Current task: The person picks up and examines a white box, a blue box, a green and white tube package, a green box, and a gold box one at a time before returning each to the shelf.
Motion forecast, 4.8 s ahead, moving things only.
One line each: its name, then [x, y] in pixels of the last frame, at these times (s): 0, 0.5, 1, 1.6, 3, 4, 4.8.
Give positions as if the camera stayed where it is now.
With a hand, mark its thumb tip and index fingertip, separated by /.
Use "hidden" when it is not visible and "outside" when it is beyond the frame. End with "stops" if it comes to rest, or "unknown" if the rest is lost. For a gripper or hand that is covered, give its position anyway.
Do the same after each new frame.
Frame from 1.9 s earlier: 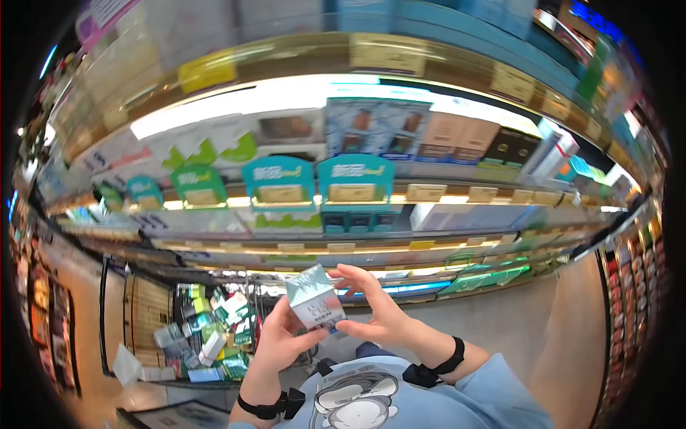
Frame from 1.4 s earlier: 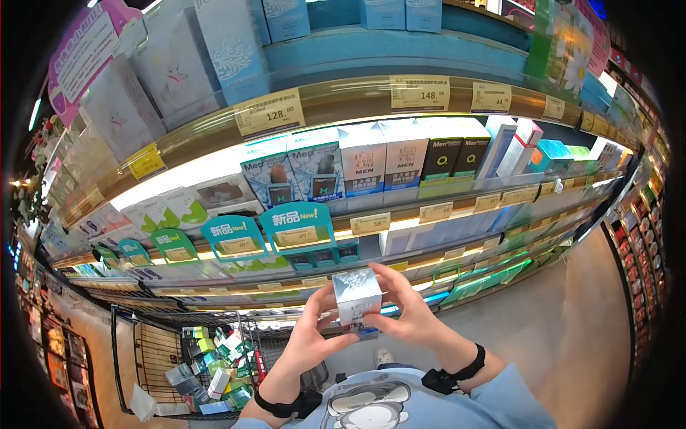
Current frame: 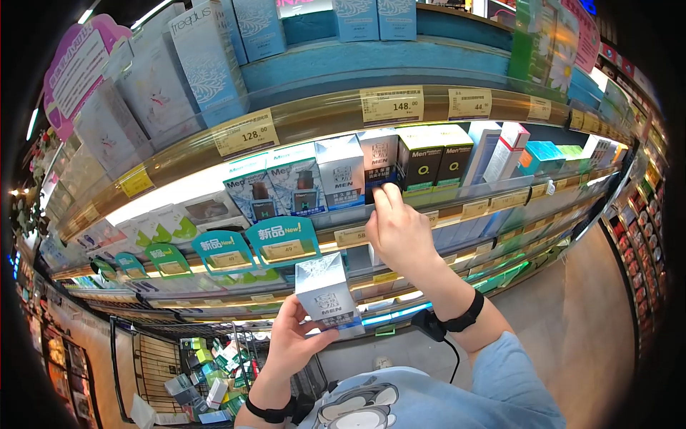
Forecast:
silver MEN skincare box: [326, 292] [352, 281] [413, 192] [394, 173] [379, 167] hidden hidden
left hand: [337, 332]/[317, 294] [350, 321]/[329, 278] [375, 303]/[358, 253] [334, 192]/[343, 153] [333, 191]/[343, 154] outside/[226, 427] outside
right hand: [372, 218]/[380, 200] [377, 278]/[370, 221] [436, 216]/[432, 161] [410, 183]/[400, 142] [389, 165]/[386, 147] [218, 389]/[215, 389] [207, 381]/[198, 372]

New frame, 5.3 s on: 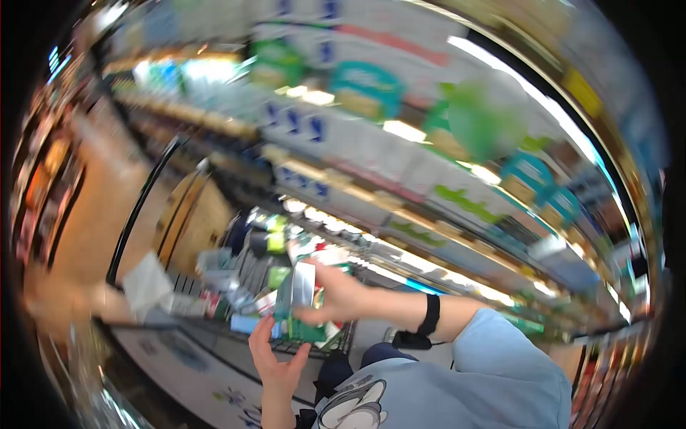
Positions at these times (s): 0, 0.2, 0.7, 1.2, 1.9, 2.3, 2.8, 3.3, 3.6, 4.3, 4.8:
small teal and silver box: [297, 290] [400, 307] [531, 298] [581, 276] [581, 260] [577, 258] [569, 252] [559, 248] [553, 248] [546, 248] [542, 247]
left hand: [299, 345]/[276, 324] [387, 325]/[375, 303] [490, 314]/[495, 296] [532, 261]/[550, 243] [543, 238]/[539, 227] [538, 241]/[533, 229] [530, 238]/[533, 228] [516, 237]/[534, 229] [515, 235]/[536, 227] [540, 236]/[544, 226] [514, 284]/[527, 272]
right hand: [300, 317]/[294, 272] [392, 332]/[402, 292] [528, 306]/[542, 276] [564, 289]/[570, 275] [564, 275]/[577, 257] [564, 269]/[574, 253] [557, 263]/[568, 246] [552, 254]/[559, 250] [553, 247]/[555, 247] [548, 251]/[552, 250] [531, 291]/[533, 279]

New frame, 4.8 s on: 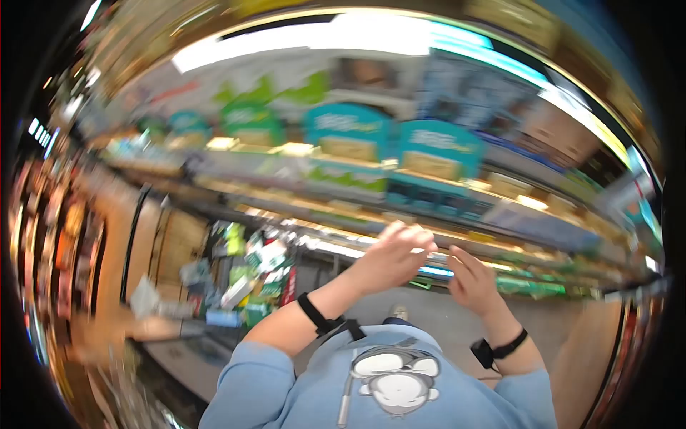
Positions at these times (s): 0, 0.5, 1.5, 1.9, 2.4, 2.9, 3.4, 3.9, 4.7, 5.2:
white box with red stripe: [236, 292] [236, 292] [232, 294] [210, 274] [295, 292] [537, 289] [656, 251] [642, 201] stops
left hand: [418, 267]/[429, 250] [291, 321]/[291, 316] [216, 353]/[213, 349] [217, 305]/[210, 284] [262, 306]/[307, 300] [519, 330]/[520, 284] [623, 257]/[647, 240] [641, 206]/[659, 194] [645, 205]/[662, 193] [543, 307]/[557, 301]
right hand: [457, 274]/[447, 258] [348, 289]/[332, 287] [246, 293]/[239, 283] [208, 288]/[221, 281] [295, 303]/[299, 255] [541, 326]/[552, 269] [647, 261]/[656, 251] [638, 216]/[650, 197] [640, 215]/[644, 195] [588, 301]/[593, 296]

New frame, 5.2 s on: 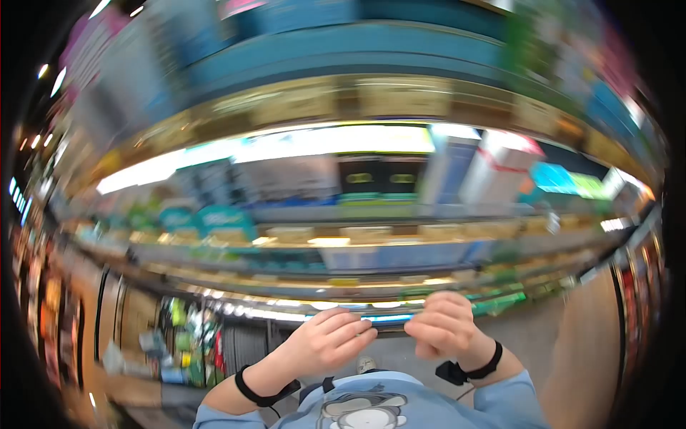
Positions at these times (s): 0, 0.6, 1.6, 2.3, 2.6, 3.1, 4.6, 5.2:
tall light blue box: [171, 375] [171, 375] [165, 363] [218, 332] [330, 336] [447, 313] [474, 302] [487, 279]
left hand: [358, 342]/[372, 334] [204, 389]/[202, 384] [154, 383]/[152, 379] [218, 352]/[213, 331] [320, 357]/[317, 332] [408, 314]/[404, 282] [449, 150]/[449, 119] [445, 147]/[438, 116]
right hand: [419, 329]/[409, 324] [212, 361]/[201, 360] [170, 369]/[170, 357] [216, 341]/[226, 310] [337, 337]/[336, 302] [462, 308]/[461, 277] [491, 302]/[492, 271] [504, 282]/[509, 243]

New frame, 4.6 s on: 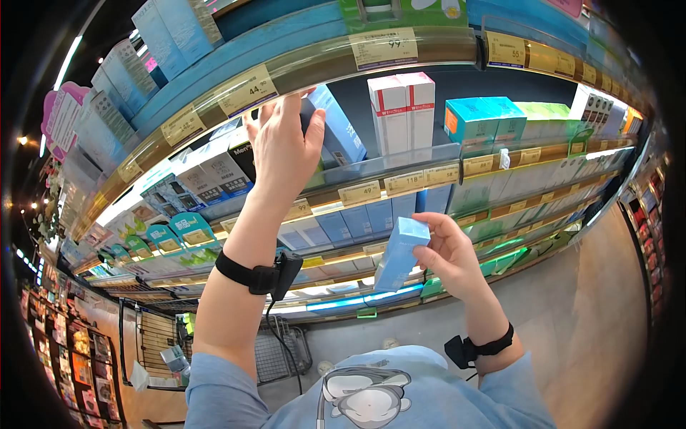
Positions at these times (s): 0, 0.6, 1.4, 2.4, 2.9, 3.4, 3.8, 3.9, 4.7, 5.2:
tall light blue box: [401, 254] [393, 225] [356, 123] [361, 124] stops
tall light blue box: [337, 129] [336, 128] [319, 136] stops
left hand: [318, 113]/[311, 87] [318, 111]/[304, 88] [299, 121]/[308, 94] [304, 115]/[308, 94] [308, 112]/[313, 92] [308, 116]/[307, 91] [303, 123]/[297, 93] [306, 122]/[301, 92] [302, 124]/[299, 94] [276, 133]/[268, 105]
right hand: [416, 251]/[414, 218] [408, 225]/[407, 182] [367, 125]/[357, 86] [351, 105]/[349, 82] [348, 105]/[350, 92] [361, 102]/[355, 82] [414, 96]/[411, 72] [414, 97]/[412, 71] [409, 101]/[407, 70] [417, 100]/[406, 73]

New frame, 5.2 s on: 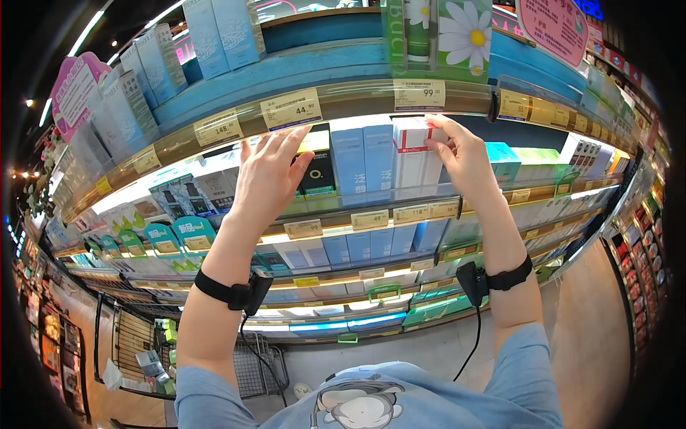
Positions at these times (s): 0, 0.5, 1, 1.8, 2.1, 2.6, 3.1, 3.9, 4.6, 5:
left hand: [310, 154]/[305, 126] [309, 154]/[309, 128] [307, 155]/[305, 128] [308, 167]/[305, 138] [312, 165]/[308, 139] [313, 168]/[307, 135] [301, 210]/[301, 182] [216, 383]/[214, 379] [167, 405]/[165, 402] [165, 414]/[162, 410]
right hand: [435, 142]/[429, 118] [437, 142]/[428, 119] [430, 144]/[435, 119] [440, 161]/[443, 134] [438, 163]/[441, 137] [445, 166]/[452, 139] [451, 202]/[450, 185] [243, 343]/[231, 344] [175, 359]/[171, 351] [197, 338]/[194, 329]

